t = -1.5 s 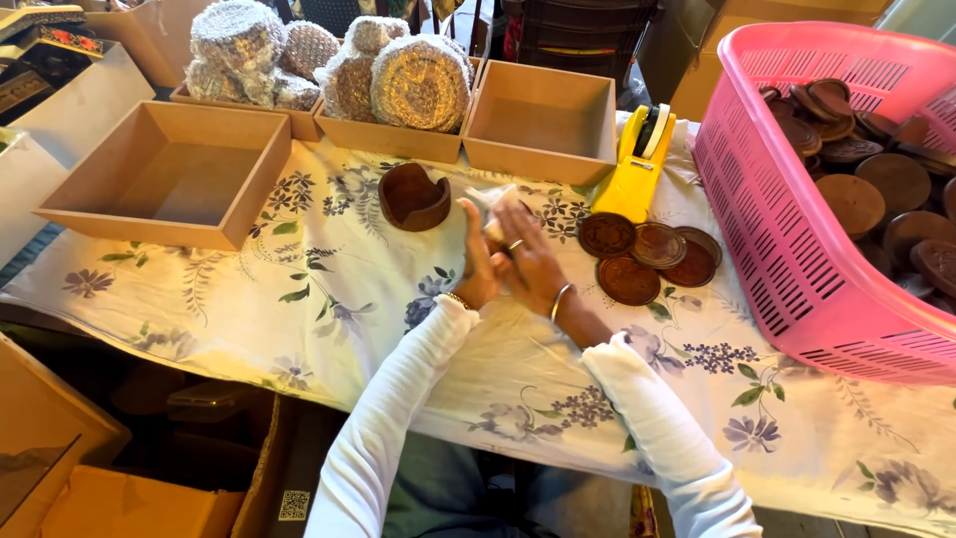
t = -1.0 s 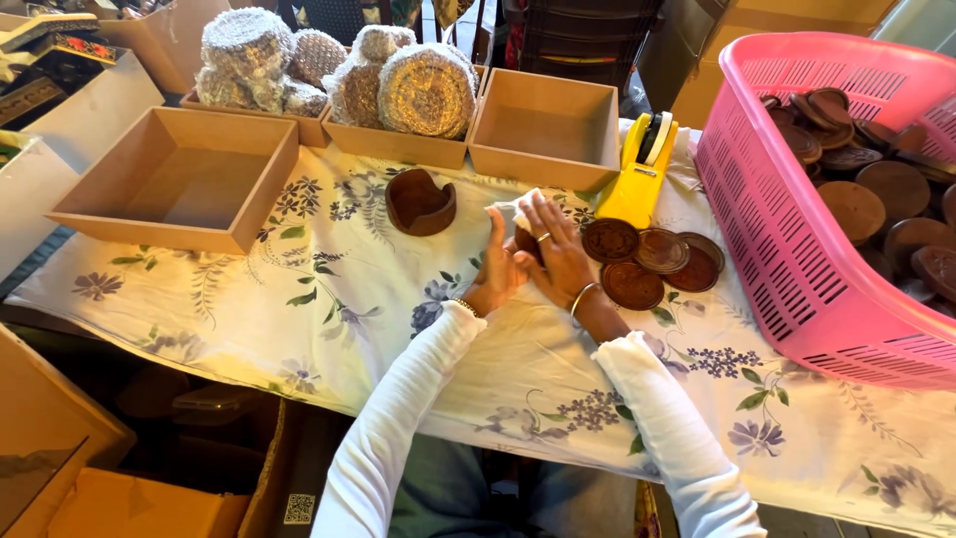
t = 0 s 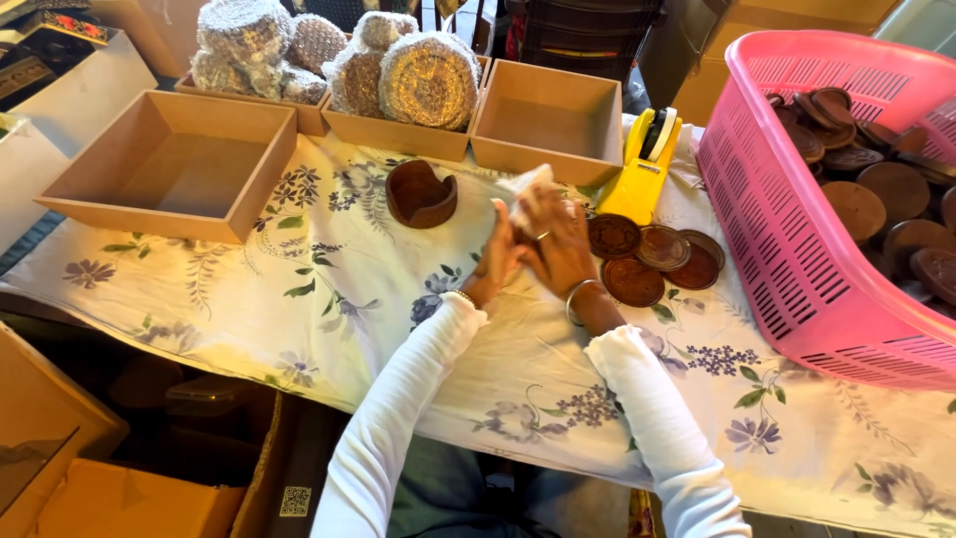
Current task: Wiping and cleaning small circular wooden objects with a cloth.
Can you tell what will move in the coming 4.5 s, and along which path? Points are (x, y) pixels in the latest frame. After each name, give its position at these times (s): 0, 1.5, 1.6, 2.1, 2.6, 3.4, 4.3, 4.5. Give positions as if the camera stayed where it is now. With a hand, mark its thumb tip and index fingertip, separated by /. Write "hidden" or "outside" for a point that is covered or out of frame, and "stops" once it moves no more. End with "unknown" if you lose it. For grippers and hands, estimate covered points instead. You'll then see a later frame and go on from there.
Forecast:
white cleaning cloth: (526, 187) (566, 216) (570, 216) (550, 216) (570, 207) (539, 227) (525, 230) (576, 219)
round dark wooden coaster: (523, 229) (550, 241) (543, 223) (549, 268) (538, 230) (532, 247) (531, 254) (551, 246)
left hand: (487, 200)/(533, 198) (549, 230)/(549, 236) (536, 216)/(545, 214) (549, 232)/(548, 245) (542, 227)/(529, 221) (543, 253)/(540, 234) (545, 263)/(543, 245) (562, 270)/(548, 231)
right hand: (513, 252)/(518, 201) (562, 213)/(568, 223) (567, 214)/(568, 226) (554, 220)/(559, 222) (562, 213)/(570, 221) (551, 232)/(553, 213) (537, 241)/(530, 207) (568, 233)/(571, 234)

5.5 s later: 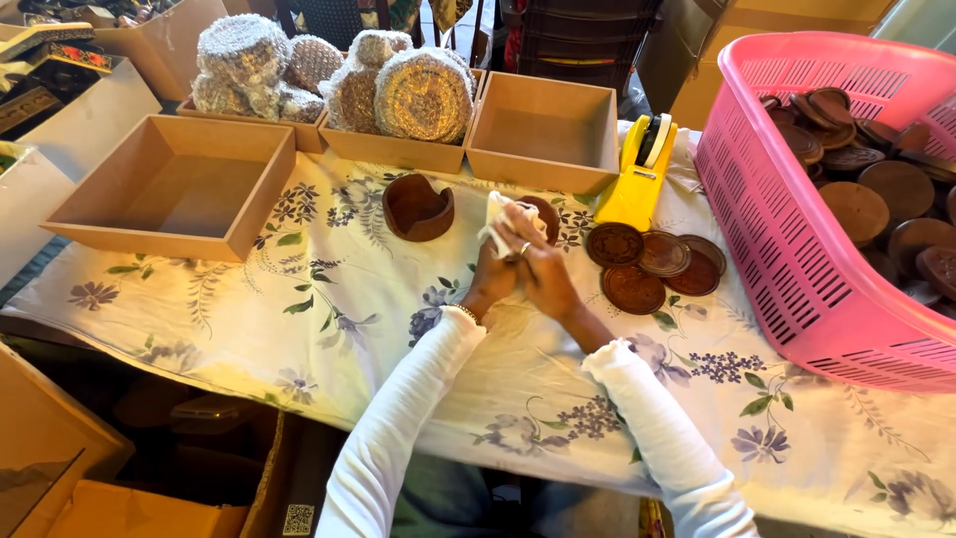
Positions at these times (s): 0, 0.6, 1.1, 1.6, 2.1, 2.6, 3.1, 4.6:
white cleaning cloth: (503, 221) (510, 220) (522, 206) (528, 231) (543, 216) (551, 198) (530, 206) (487, 226)
round dark wooden coaster: (538, 221) (553, 226) (536, 223) (518, 221) (533, 241) (534, 231) (520, 232) (504, 218)
left hand: (531, 256)/(529, 237) (532, 255)/(531, 223) (523, 237)/(523, 214) (497, 218)/(524, 214) (493, 221)/(540, 218) (483, 217)/(532, 209) (501, 217)/(531, 211) (481, 216)/(504, 217)
right hand: (523, 258)/(499, 220) (521, 259)/(507, 222) (540, 250)/(528, 210) (544, 254)/(531, 228) (545, 229)/(551, 202) (532, 241)/(547, 194) (517, 249)/(528, 204) (495, 276)/(495, 231)

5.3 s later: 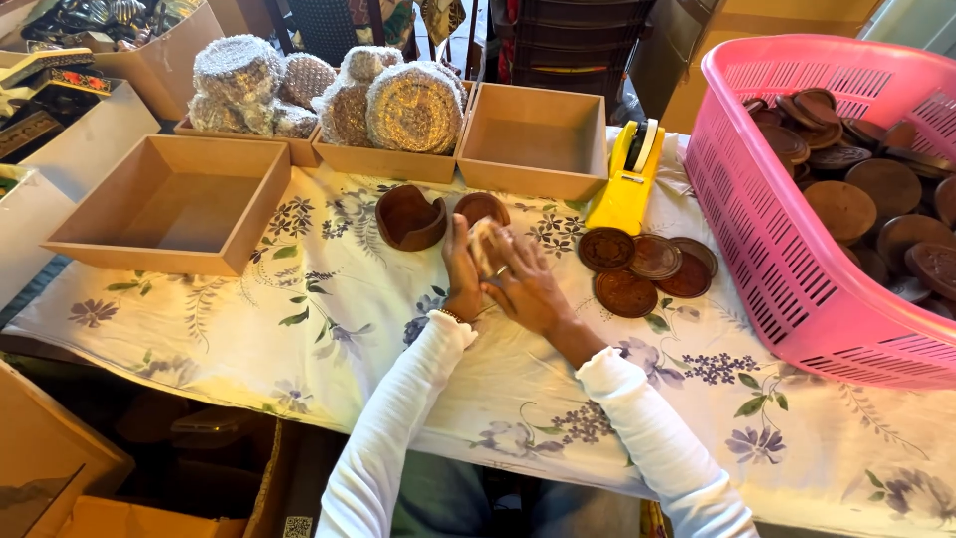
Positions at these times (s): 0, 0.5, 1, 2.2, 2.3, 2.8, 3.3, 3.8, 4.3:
white cleaning cloth: (484, 244) (479, 247) (496, 240) (514, 229) (509, 236) (533, 243) (498, 237) (548, 227) (537, 220)
round dark wooden coaster: (481, 218) (472, 222) (481, 219) (501, 252) (487, 236) (517, 265) (478, 211) (515, 241) (513, 243)
left hand: (460, 219)/(475, 213) (455, 219)/(466, 213) (474, 224)/(482, 216) (484, 225)/(505, 228) (472, 222)/(490, 221) (515, 236)/(527, 236) (488, 225)/(480, 210) (518, 237)/(516, 227) (507, 231)/(506, 217)
right hand: (482, 287)/(484, 237) (478, 291)/(485, 239) (488, 279)/(509, 223) (517, 249)/(510, 217) (504, 261)/(508, 215) (522, 249)/(517, 221) (498, 267)/(510, 218) (534, 235)/(536, 208) (527, 244)/(552, 196)

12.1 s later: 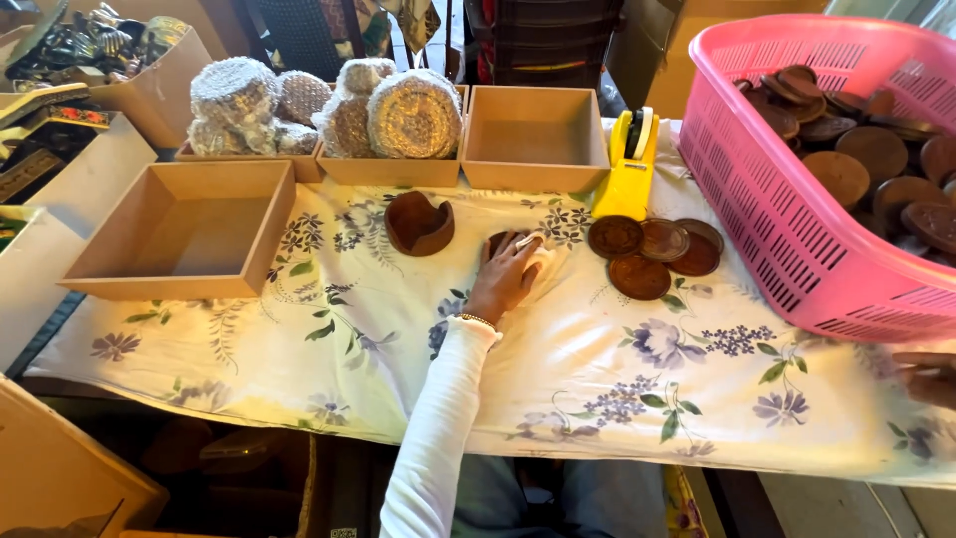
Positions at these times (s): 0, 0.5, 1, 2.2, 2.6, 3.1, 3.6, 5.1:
white cleaning cloth: (541, 260) (527, 248) (521, 228) (539, 227) (545, 239) (571, 214) (511, 234) (533, 193)
round dark wooden coaster: (505, 250) (488, 241) (497, 248) (507, 242) (508, 253) (525, 256) (520, 236) (522, 226)
left hand: (541, 270)/(542, 241) (530, 264)/(531, 237) (534, 253)/(528, 228) (543, 254)/(544, 234) (529, 233)/(537, 228) (543, 285)/(519, 228) (488, 231)/(512, 230) (506, 207)/(526, 204)

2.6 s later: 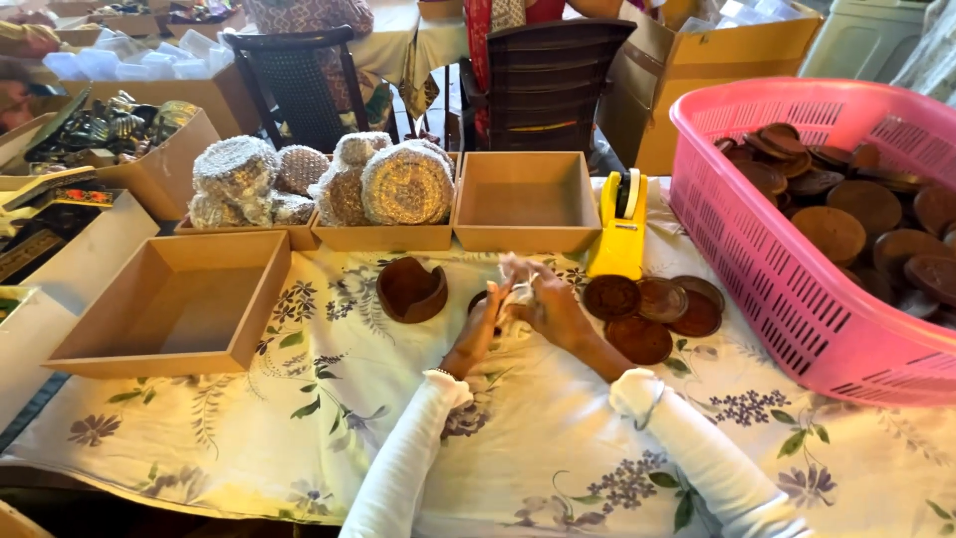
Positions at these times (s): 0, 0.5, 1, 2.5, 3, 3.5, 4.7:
white cleaning cloth: (517, 294) (545, 267) (480, 292) (504, 248) (499, 260) (487, 254) (507, 251)
round dark wooden coaster: (482, 308) (499, 310) (496, 289) (496, 280) (484, 267) (483, 279) (500, 282)
left hand: (501, 288)/(512, 281) (519, 340)/(493, 282) (463, 286)/(488, 283) (478, 262)/(499, 257) (466, 258)/(492, 251) (468, 260)/(501, 254) (474, 263)/(505, 265)
right hand: (516, 304)/(515, 263) (544, 295)/(540, 279) (503, 324)/(495, 307) (504, 286)/(508, 259) (507, 286)/(506, 258) (496, 293)/(494, 258) (503, 281)/(509, 245)

